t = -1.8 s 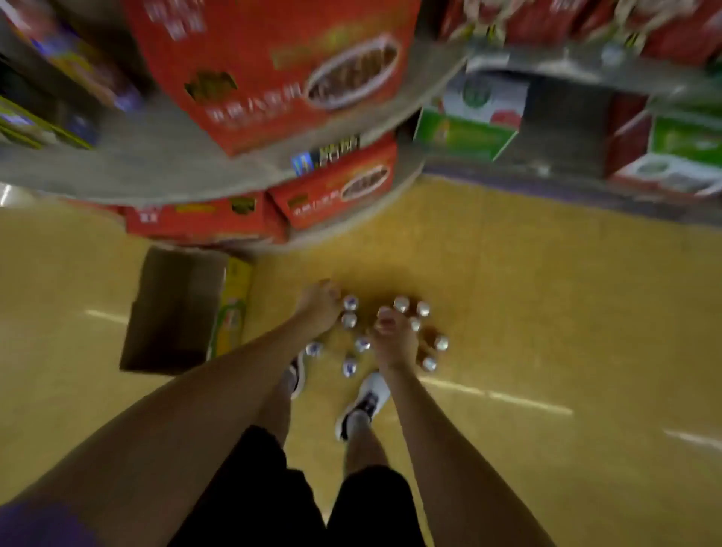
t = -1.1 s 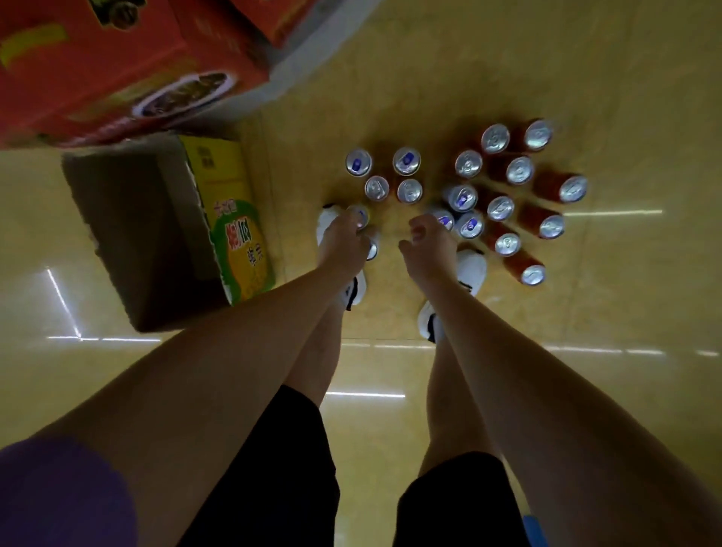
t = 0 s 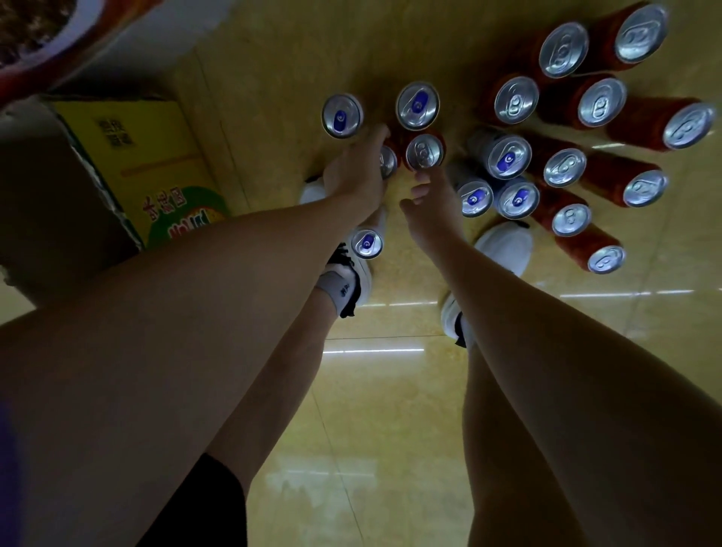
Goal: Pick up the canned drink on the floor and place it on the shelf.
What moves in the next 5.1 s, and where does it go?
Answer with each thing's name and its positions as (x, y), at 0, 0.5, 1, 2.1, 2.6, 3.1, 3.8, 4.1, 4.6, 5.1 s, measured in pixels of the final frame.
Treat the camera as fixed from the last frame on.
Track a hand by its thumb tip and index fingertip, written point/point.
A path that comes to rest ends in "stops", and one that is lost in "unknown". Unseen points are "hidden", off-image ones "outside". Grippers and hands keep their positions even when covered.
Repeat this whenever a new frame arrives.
red drink can: (386, 159) (371, 170) hidden hidden hidden hidden hidden hidden hidden hidden
left hand: (375, 169)/(381, 137) (391, 219)/(375, 140) unknown
right hand: (407, 205)/(414, 182) (429, 217)/(432, 170) unknown

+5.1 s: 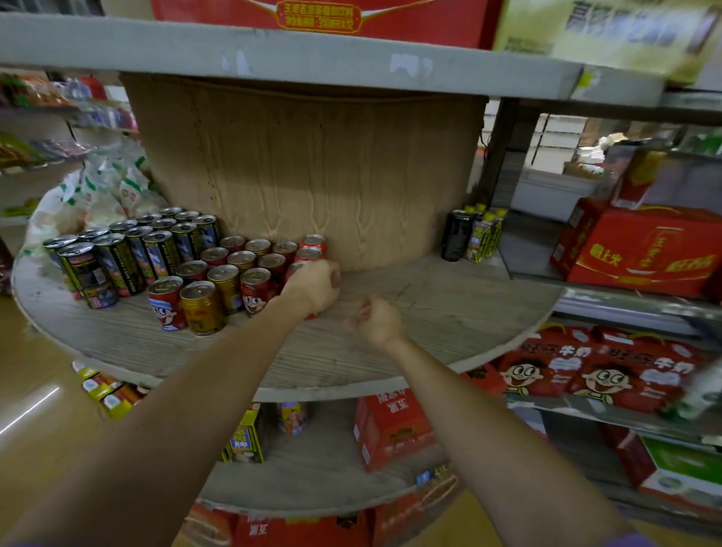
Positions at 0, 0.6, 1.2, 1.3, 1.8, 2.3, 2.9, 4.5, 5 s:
red drink can: hidden hidden outside outside outside outside outside outside (505, 501)
left hand: (334, 290)/(336, 287) (514, 422)/(517, 425) outside outside outside outside outside outside unknown
right hand: (348, 321)/(359, 312) (560, 439)/(571, 448) outside outside outside outside outside outside outside/(511, 514)

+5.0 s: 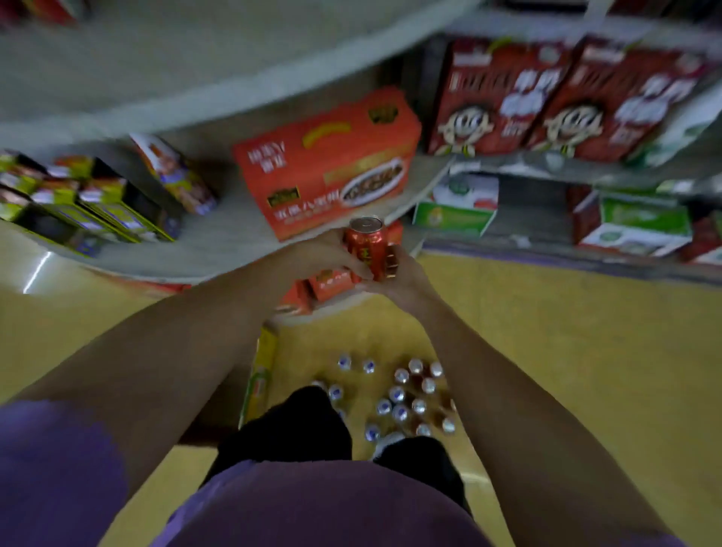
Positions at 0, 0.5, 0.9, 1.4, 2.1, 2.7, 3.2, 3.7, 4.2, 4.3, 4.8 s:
red drink can: (368, 247) (322, 34) outside outside outside outside outside outside outside stops
right hand: (357, 291)/(379, 260) (304, 121)/(340, 68) outside outside outside outside/(4, 10) (6, 63)/(34, 12) (25, 39)/(20, 15) (246, 86)/(241, 71) (311, 110)/(312, 98) (442, 299)/(450, 289)

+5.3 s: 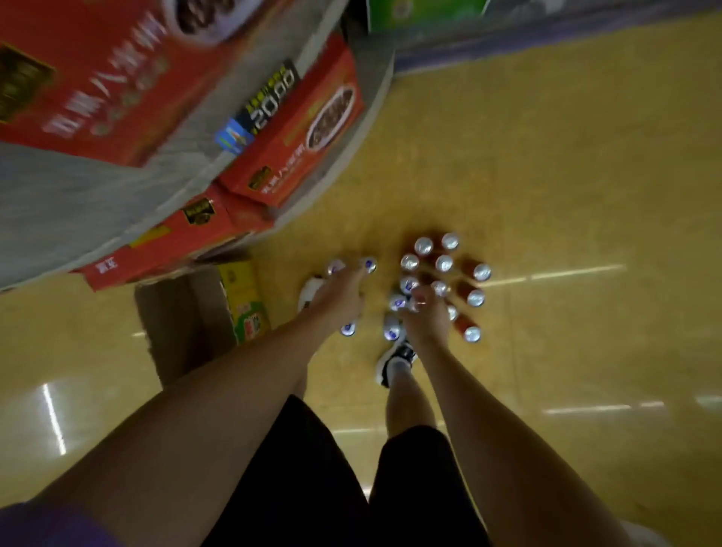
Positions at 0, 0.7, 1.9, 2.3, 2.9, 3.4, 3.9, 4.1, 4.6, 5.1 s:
red drink can: (408, 262) (408, 262) (397, 262) (380, 251) (259, 11) hidden hidden hidden hidden hidden
left hand: (358, 297)/(366, 279) (386, 282)/(389, 277) (383, 288)/(382, 271) (384, 270)/(380, 243) (296, 162)/outside unknown
right hand: (403, 310)/(411, 296) (411, 290)/(418, 284) (381, 266)/(403, 262) (371, 269)/(391, 256) (295, 217)/(339, 79) unknown

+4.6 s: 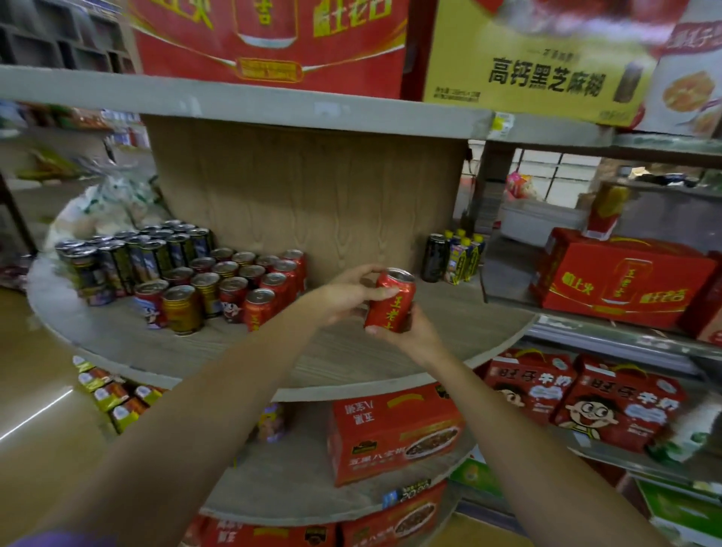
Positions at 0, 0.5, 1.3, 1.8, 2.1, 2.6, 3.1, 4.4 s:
red drink can: (390, 301) (323, 312) (315, 274) (320, 269) (316, 270) (319, 264) stops
left hand: (397, 293)/(392, 273) (322, 317)/(327, 293) (296, 263)/(315, 259) (302, 257)/(318, 255) (298, 263)/(321, 258) (394, 307)/(400, 309) (526, 477)/(521, 483) outside
right hand: (369, 332)/(389, 302) (307, 340)/(323, 322) (307, 296)/(320, 289) (310, 292)/(322, 284) (311, 289)/(318, 286) (411, 338)/(409, 336) (543, 534)/(552, 530) outside

